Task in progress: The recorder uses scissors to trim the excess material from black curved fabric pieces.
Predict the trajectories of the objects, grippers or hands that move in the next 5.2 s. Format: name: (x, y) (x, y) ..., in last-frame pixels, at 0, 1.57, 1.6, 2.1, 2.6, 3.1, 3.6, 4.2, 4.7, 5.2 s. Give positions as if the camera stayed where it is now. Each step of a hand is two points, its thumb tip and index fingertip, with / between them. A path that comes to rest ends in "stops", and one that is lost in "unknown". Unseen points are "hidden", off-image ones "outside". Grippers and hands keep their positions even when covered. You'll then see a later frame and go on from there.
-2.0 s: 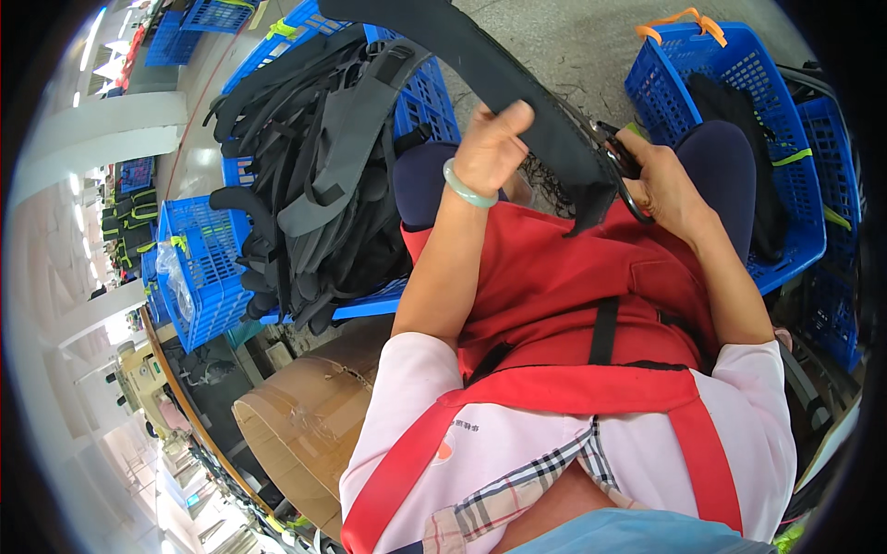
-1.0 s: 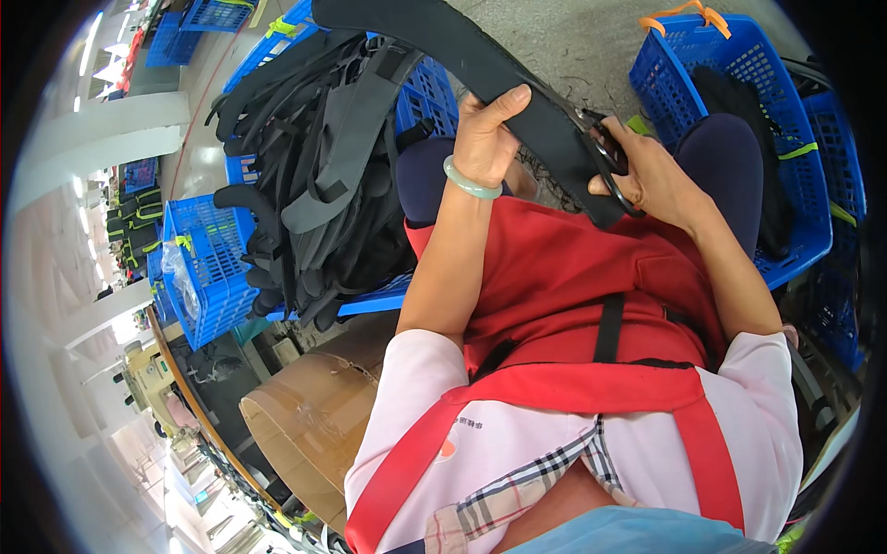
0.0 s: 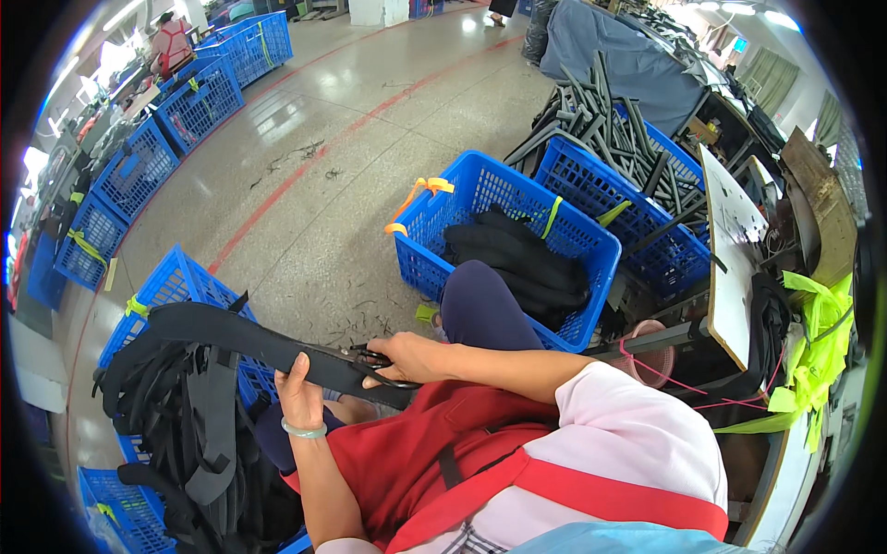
right hand: (369, 386)/(380, 360) (374, 386)/(371, 350) (376, 387)/(372, 350) (372, 387)/(379, 351) (369, 378)/(378, 354) (362, 380)/(368, 352) (359, 380)/(370, 356) (364, 395)/(362, 355) (364, 393)/(371, 359) (359, 387)/(371, 364)

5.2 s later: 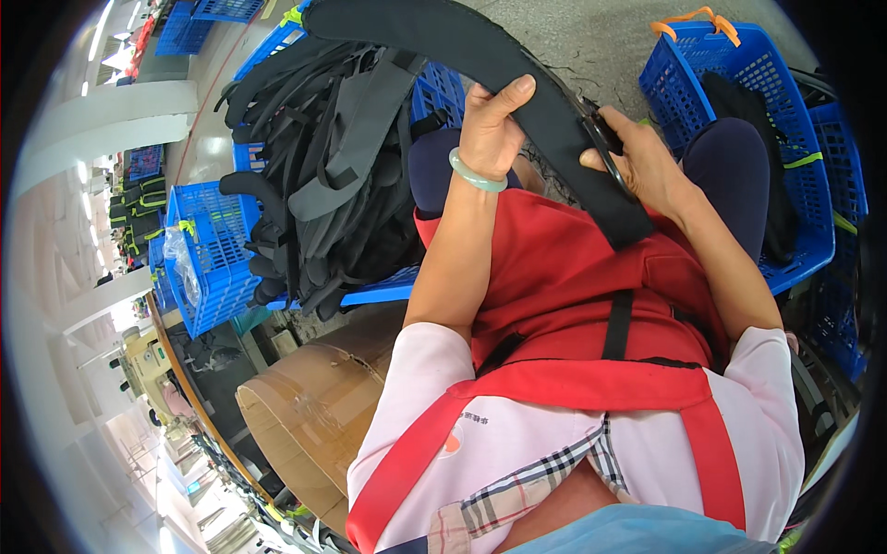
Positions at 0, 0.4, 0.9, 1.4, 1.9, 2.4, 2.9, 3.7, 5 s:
black curved fabric piece: (485, 53) (491, 55) (493, 59) (493, 54) (499, 64) (507, 65) (515, 60) (554, 109) (559, 95)
black-handled scissors: (589, 125) (600, 129) (596, 126) (596, 123) (595, 129) (600, 131) (614, 122) hidden hidden
left hand: (530, 84)/(524, 72) (522, 77)/(513, 64) (534, 85)/(522, 71) (513, 72)/(504, 57) (532, 82)/(521, 69) (538, 84)/(528, 72) (522, 75)/(517, 65) (541, 86)/(544, 70) (575, 108)/(575, 88)
right hand: (579, 158)/(599, 142) (589, 158)/(605, 140) (589, 166)/(602, 142) (586, 156)/(602, 134) (584, 166)/(604, 144) (588, 177)/(606, 131) (598, 168)/(613, 117) unknown

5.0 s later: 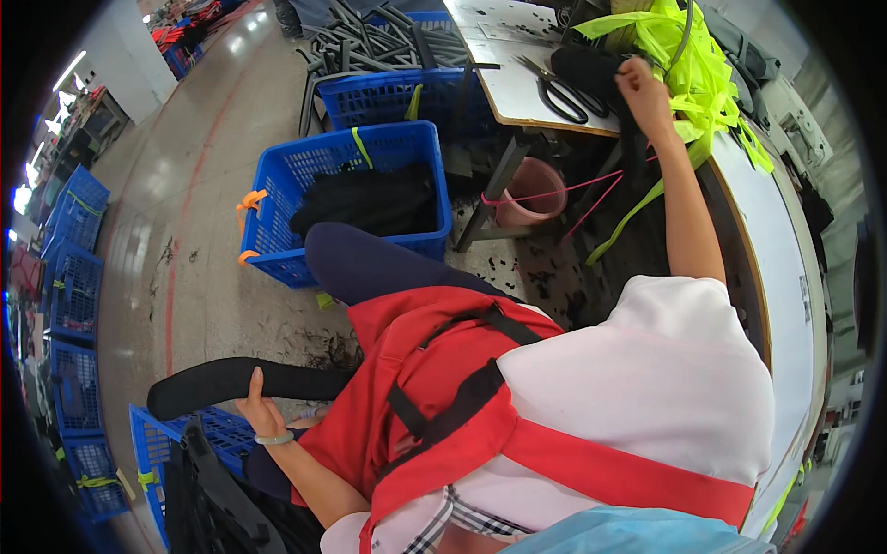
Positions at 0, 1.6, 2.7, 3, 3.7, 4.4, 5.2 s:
black curved fabric piece: (247, 378) (245, 376) (252, 363) (250, 365) (245, 321) (262, 338) (261, 351)
black-handled scissors: hidden (613, 21) (532, 72) (520, 60) (289, 298) (305, 328) (303, 341)
crumpled black cloth: (599, 76) (615, 64) (542, 55) (542, 55) (542, 55) (568, 53) (566, 55)
left hand: (256, 372)/(247, 365) (265, 373)/(249, 363) (277, 363)/(260, 354) (278, 364)/(259, 353) (288, 343)/(271, 301) (288, 350)/(271, 319) (285, 356)/(272, 330)
right hand: (621, 77)/(625, 68) (661, 38)/(637, 40) (548, 81)/(550, 71) (551, 65)/(553, 58) (290, 293)/(287, 284) (573, 45)/(576, 28) (584, 75)/(585, 59)

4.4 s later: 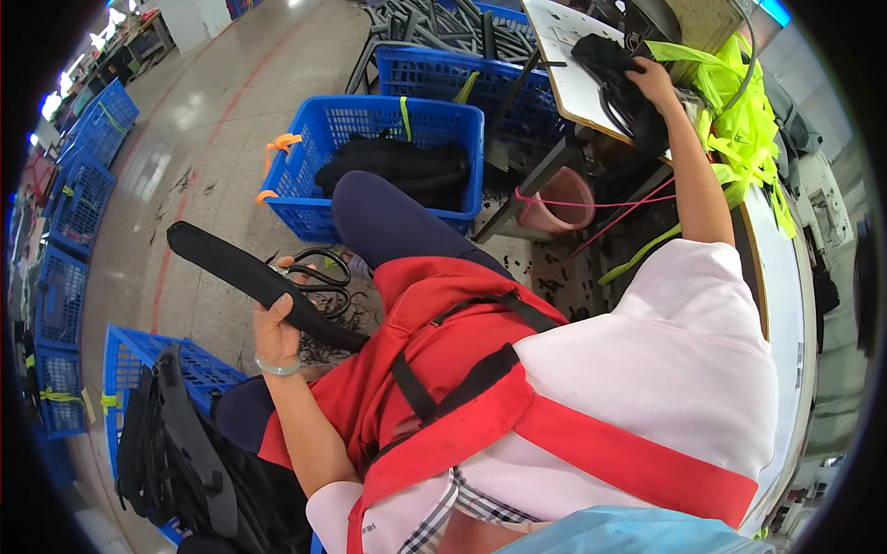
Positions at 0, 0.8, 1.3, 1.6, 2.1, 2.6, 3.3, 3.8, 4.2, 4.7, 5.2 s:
black curved fabric piece: (263, 283) (258, 296) (255, 304) (238, 299) (222, 307) (191, 326) (193, 331) stops
black-handled scissors: (312, 280) (305, 293) (299, 296) (288, 288) (273, 291) (255, 301) (247, 310) (250, 312) stops
crumpled black cloth: (617, 72) (615, 74) (613, 69) (595, 92) hidden hidden hidden hidden hidden hidden hidden
left hand: (288, 300)/(276, 265) (284, 306)/(274, 277) (279, 309)/(268, 280) (266, 307)/(261, 276) (248, 306)/(238, 287) (207, 320)/(200, 319) (206, 324)/(202, 322) (204, 327)/(199, 324) (211, 326)/(205, 323) (211, 325)/(201, 325) (200, 329)/(189, 328)
right hand: (621, 66)/(627, 52) (627, 96)/(630, 82) (603, 92)/(602, 80) (418, 151)/(406, 144) (286, 298)/(277, 284) (276, 332)/(265, 297) (265, 333)/(263, 308) stops

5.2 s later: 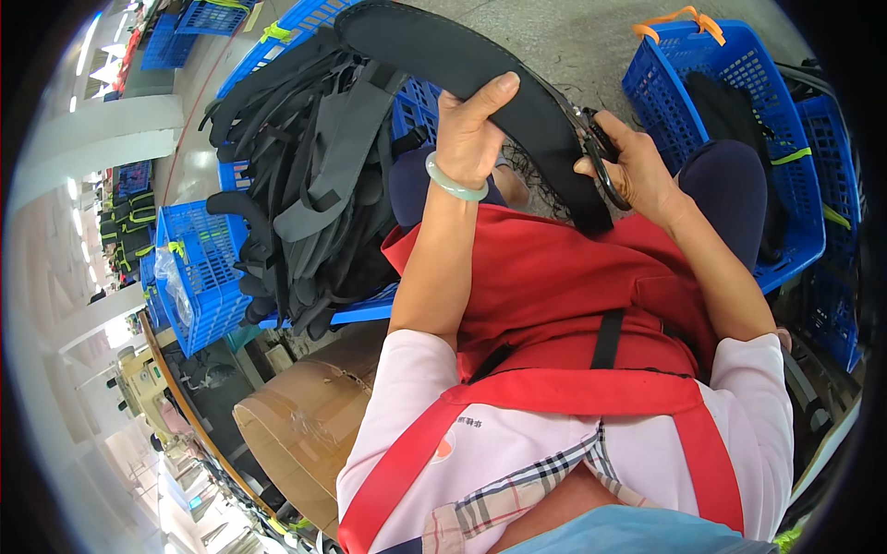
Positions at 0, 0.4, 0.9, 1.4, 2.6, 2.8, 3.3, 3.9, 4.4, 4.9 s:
black curved fabric piece: (499, 78) (509, 81) (568, 101) (598, 180) (589, 186) (596, 197) (605, 220) (608, 234) (608, 247) (603, 232)
black-handled scissors: (590, 136) (592, 139) (639, 89) (638, 109) (661, 167) (667, 168) (681, 180) (694, 178) (690, 173) (683, 148)
left hand: (511, 83)/(497, 66) (529, 98)/(517, 79) (600, 159)/(599, 135) (596, 141)/(598, 129) (594, 144)/(596, 138) (608, 158)/(610, 148) (628, 188)/(635, 172) (638, 215)/(648, 195) (643, 234)/(658, 213) (628, 209)/(638, 192)
right hand: (572, 167)/(593, 145) (573, 168)/(595, 147) (599, 114)/(614, 106) (605, 110)/(611, 130) (651, 212)/(675, 178) (663, 216)/(685, 181) (680, 226)/(703, 191) (699, 227)/(713, 177) (715, 204)/(706, 145) (702, 191)/(699, 137)

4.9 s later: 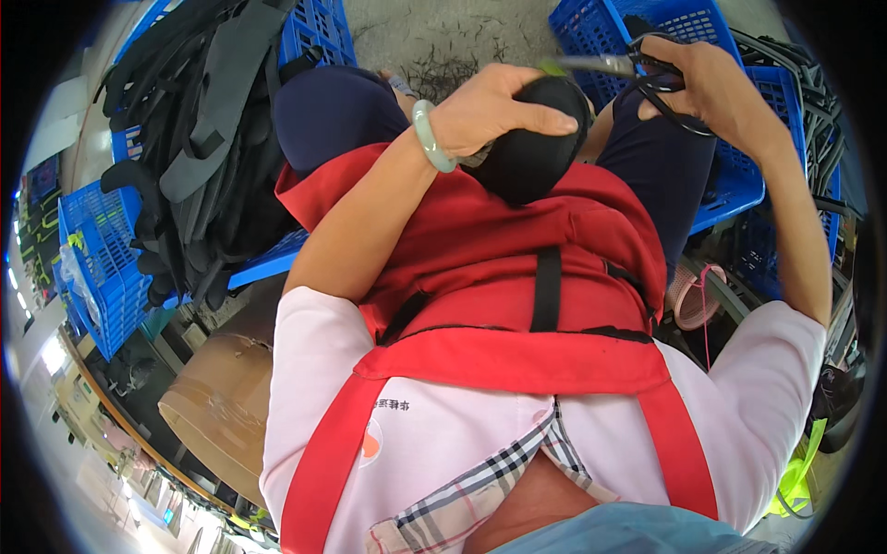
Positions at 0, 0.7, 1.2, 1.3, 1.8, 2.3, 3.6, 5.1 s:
black curved fabric piece: (534, 150) (518, 82) (518, 85) (518, 86) (519, 85) (520, 100) (531, 137) (578, 185)
black-handled scissors: (631, 69) (564, 100) (577, 104) (576, 102) (578, 107) (597, 110) (631, 120) (683, 141)
left hand: (566, 124)/(576, 108) (490, 25)/(494, 17) unknown
right hand: (651, 114)/(650, 61) (540, 157)/(564, 102) (555, 151)/(571, 115) (554, 155)/(575, 117) (558, 158)/(570, 121) (576, 151)/(587, 123) (625, 177)/(640, 144) (697, 199)/(724, 137)

